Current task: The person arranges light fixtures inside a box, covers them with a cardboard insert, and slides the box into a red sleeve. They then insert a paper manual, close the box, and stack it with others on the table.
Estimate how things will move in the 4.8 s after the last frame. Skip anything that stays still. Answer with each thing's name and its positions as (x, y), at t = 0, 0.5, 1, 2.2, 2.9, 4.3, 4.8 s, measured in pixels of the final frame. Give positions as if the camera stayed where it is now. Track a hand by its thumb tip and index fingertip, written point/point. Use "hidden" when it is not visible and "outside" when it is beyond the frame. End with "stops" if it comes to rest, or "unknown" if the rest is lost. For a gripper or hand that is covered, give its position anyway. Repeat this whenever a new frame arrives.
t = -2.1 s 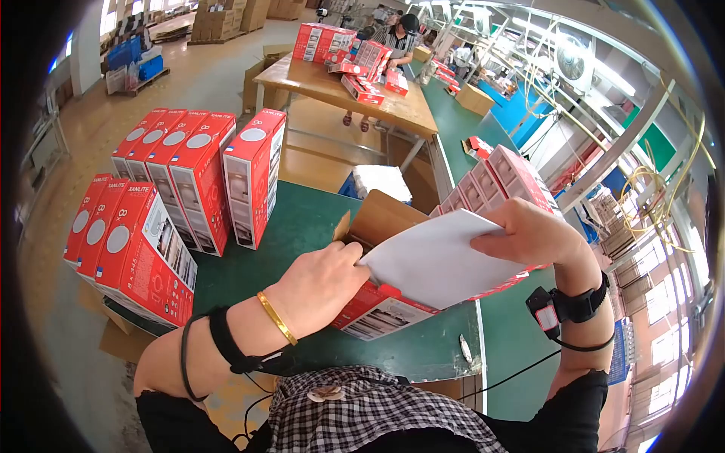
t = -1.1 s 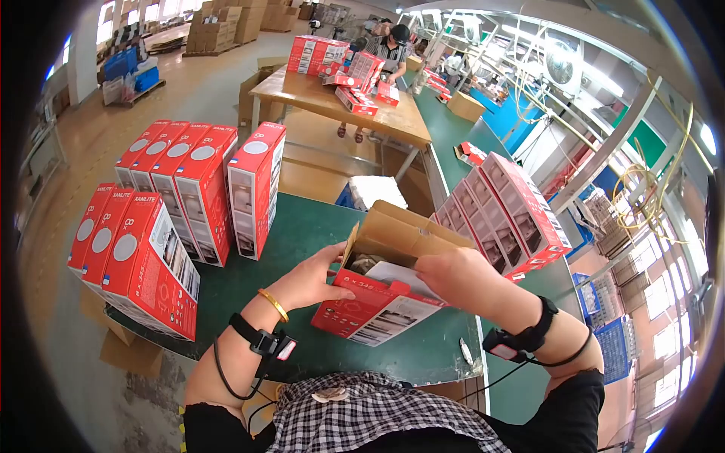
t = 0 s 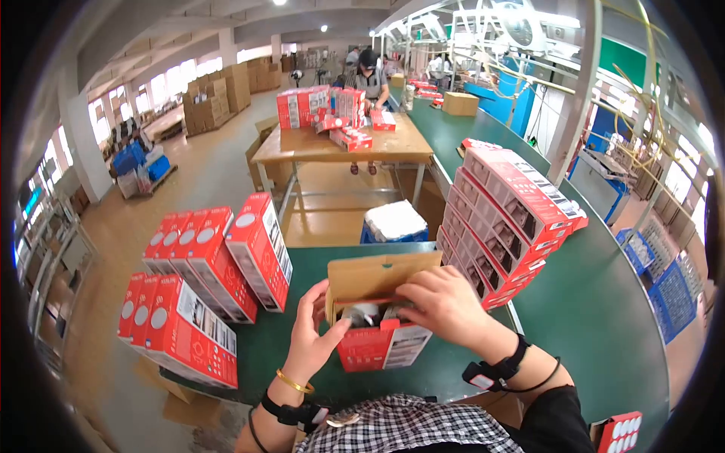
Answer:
red product box: (381, 323) (388, 318) (390, 316) (394, 321) (397, 332) (397, 327) (401, 324)
left hand: (347, 326)/(326, 285) (330, 309)/(325, 280) (353, 298)/(334, 264) (353, 295)/(354, 283) (337, 315)/(352, 308) (367, 326)/(377, 306) (364, 331)/(378, 309)
right hand: (407, 310)/(406, 290) (394, 282)/(399, 274) (449, 266)/(435, 256) (431, 274)/(413, 267) (436, 300)/(426, 295) (438, 328)/(434, 316) (446, 316)/(443, 299)

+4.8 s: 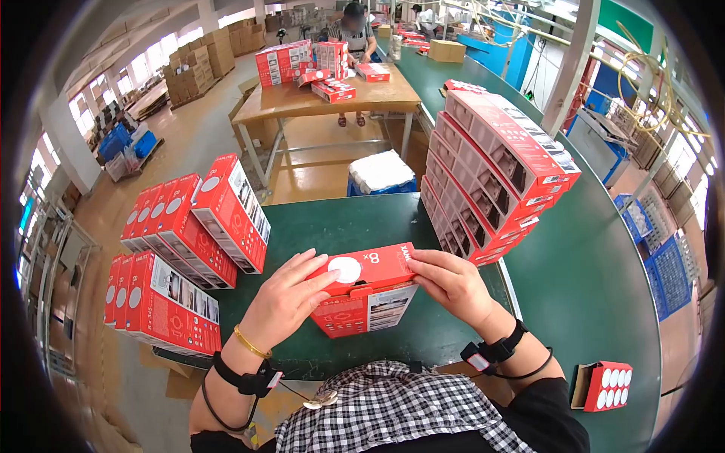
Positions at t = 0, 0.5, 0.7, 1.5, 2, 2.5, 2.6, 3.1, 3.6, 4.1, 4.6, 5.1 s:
red product box: (362, 289) (355, 291) (353, 291) (352, 298) (351, 293) (410, 181) (468, 131) (527, 128) (521, 123) stops
red product box: (232, 212) (232, 212) (232, 212) (232, 212) (232, 212) (232, 212) (232, 212) (232, 212) (232, 211) (248, 216) (334, 282) (337, 288)
small metal blade tool: (493, 319) (493, 319) (493, 319) (493, 319) (493, 319) (493, 319) (493, 319) (493, 319) (487, 310) (433, 314) (366, 305) (368, 299)
left hand: (321, 297)/(335, 273) (327, 306)/(336, 280) (328, 306)/(336, 280) (329, 308)/(337, 282) (334, 317)/(303, 264) (343, 200)/(354, 187) (400, 107)/(419, 118) (502, 94)/(478, 111) (271, 193)/(250, 178) (241, 215)/(224, 198) (322, 330)/(311, 297) (330, 337)/(322, 304)
right hand: (416, 280)/(411, 260) (377, 309)/(362, 292) (376, 309)/(362, 296) (366, 296)/(368, 267) (367, 289)/(370, 257) (498, 286)/(506, 253) (516, 293)/(523, 266) (516, 344)/(520, 331) (485, 320)/(489, 308) (434, 317)/(436, 324) (373, 307)/(367, 319) (374, 299)/(373, 317)

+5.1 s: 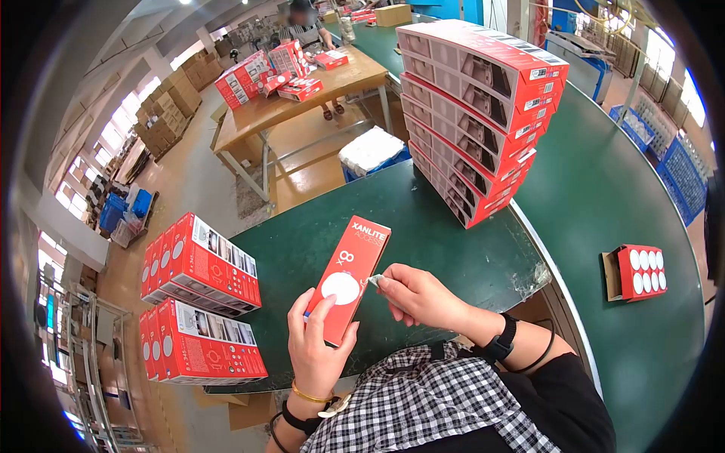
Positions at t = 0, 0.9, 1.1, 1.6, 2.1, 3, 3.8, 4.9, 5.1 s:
red product box: (349, 277) (355, 279) (358, 279) (362, 279) (349, 268) (352, 263) (347, 263) (376, 267) (393, 281)
small metal blade tool: (376, 281) (380, 282) (381, 281) (380, 292) (413, 259) (381, 237) (364, 255) (431, 250) (448, 280)
left hand: (350, 328)/(330, 298) (357, 330)/(337, 299) (358, 329)/(341, 300) (358, 330)/(340, 302) (331, 321)/(320, 287) (339, 277)/(332, 262) (339, 282)/(326, 269) (337, 275)/(332, 266) (354, 281)/(352, 272)
right hand: (381, 279)/(387, 297) (384, 280)/(386, 299) (380, 280)/(382, 297) (379, 297)/(385, 310) (398, 274)/(388, 265) (373, 253)/(360, 226) (375, 261)/(369, 233) (410, 242)/(407, 261) (447, 287)/(435, 276)

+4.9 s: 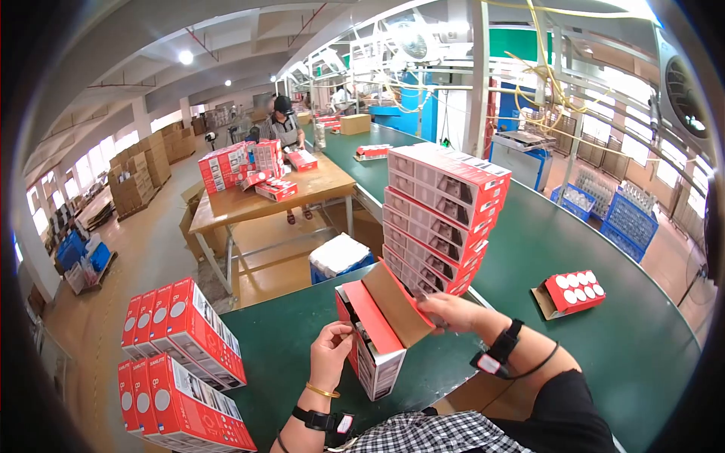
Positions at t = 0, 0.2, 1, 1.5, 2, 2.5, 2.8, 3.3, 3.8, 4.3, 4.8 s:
red product box: (379, 334) (399, 343) (396, 357) (376, 375) (357, 378) (365, 376) (375, 373) (392, 363) (394, 363) (370, 371) (383, 360)
small metal blade tool: (431, 308) (438, 336) hidden hidden hidden hidden (475, 346) stops
cardboard tray of light fixtures: hidden hidden hidden hidden hidden hidden hidden (422, 358) (428, 365) (455, 361) (457, 357)
white paper manual: hidden hidden hidden hidden hidden hidden hidden hidden hidden (431, 372) (438, 350)
left hand: (352, 340)/(348, 331) (369, 341)/(369, 333) (420, 353)/(416, 348) (427, 367)/(422, 364) (424, 378)/(422, 374) (426, 378)/(423, 375) (419, 369)/(414, 366) (419, 365)/(417, 361) (419, 367)/(415, 364) (404, 379)/(399, 372) (425, 347)/(429, 340)
right hand: (416, 303)/(412, 320) (440, 338)/(427, 337) (438, 346)/(434, 341) (441, 348)/(437, 330) (428, 353)/(409, 328) (421, 335)/(420, 326) (446, 386)/(436, 377) (431, 357)/(438, 351) (441, 361)/(444, 366) (503, 337)/(499, 337) (506, 331)/(503, 334)

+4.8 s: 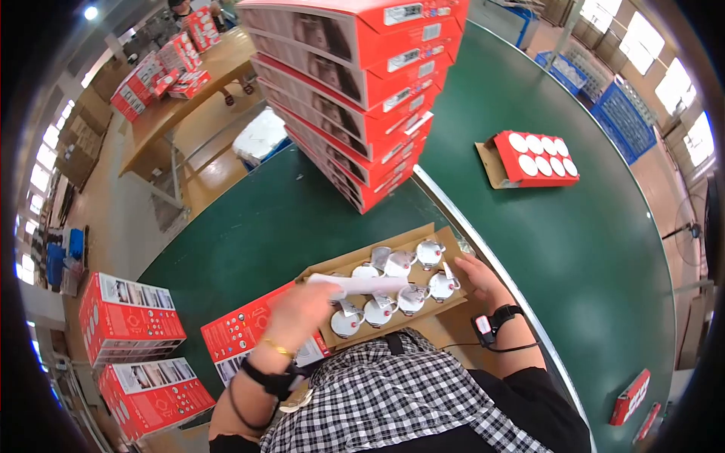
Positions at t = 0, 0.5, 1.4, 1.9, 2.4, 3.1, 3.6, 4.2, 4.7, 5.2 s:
red product box: (258, 334) (258, 334) (255, 350) (261, 326) (208, 328) stops
cardboard tray of light fixtures: (387, 289) (389, 292) (391, 273) (398, 271) (401, 264) (264, 321) (279, 323) stops
white paper manual: (357, 284) (284, 233) stops
left hand: (322, 301)/(329, 290) (245, 228)/(241, 211) (228, 368)/(206, 339) (286, 358)/(271, 345) (321, 279)/(315, 285) (186, 344)/(188, 349) (204, 352)/(193, 340) (211, 341)/(208, 335) (230, 371)/(228, 366) (233, 372)/(230, 369)
right hand: (458, 258)/(456, 256) (453, 259)/(448, 264) (462, 251)/(456, 253) (461, 248)/(456, 251) (470, 243)/(464, 242) (304, 308)/(304, 305) (264, 320)/(253, 310) (232, 342)/(217, 328) (250, 377)/(238, 367) (251, 376)/(243, 367)

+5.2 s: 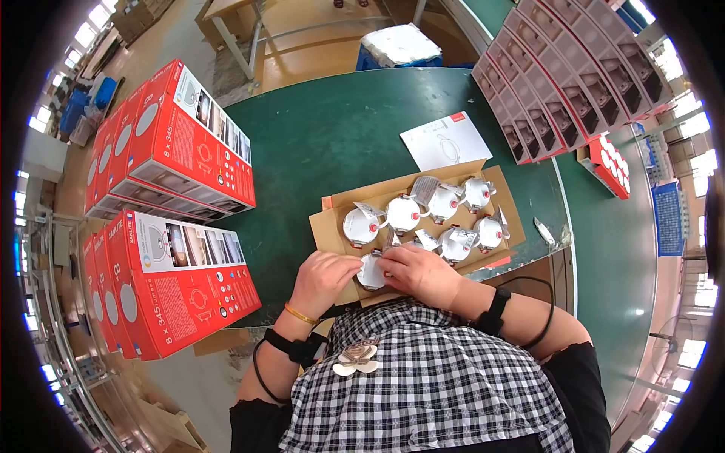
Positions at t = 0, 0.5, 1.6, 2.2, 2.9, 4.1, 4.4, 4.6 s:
left hand: (359, 271)/(357, 266) (357, 271)/(357, 266) (390, 212)/(388, 210) (405, 260)/(399, 258) (405, 259)/(404, 255) (435, 220)/(438, 215) (436, 203)/(438, 199) (440, 201)/(441, 198)
right hand: (389, 282)/(382, 267) (390, 281)/(383, 266) (414, 234)/(411, 210) (434, 276)/(428, 259) (433, 273)/(430, 257) (457, 243)/(452, 230) (467, 222)/(458, 212) (465, 222)/(460, 212)

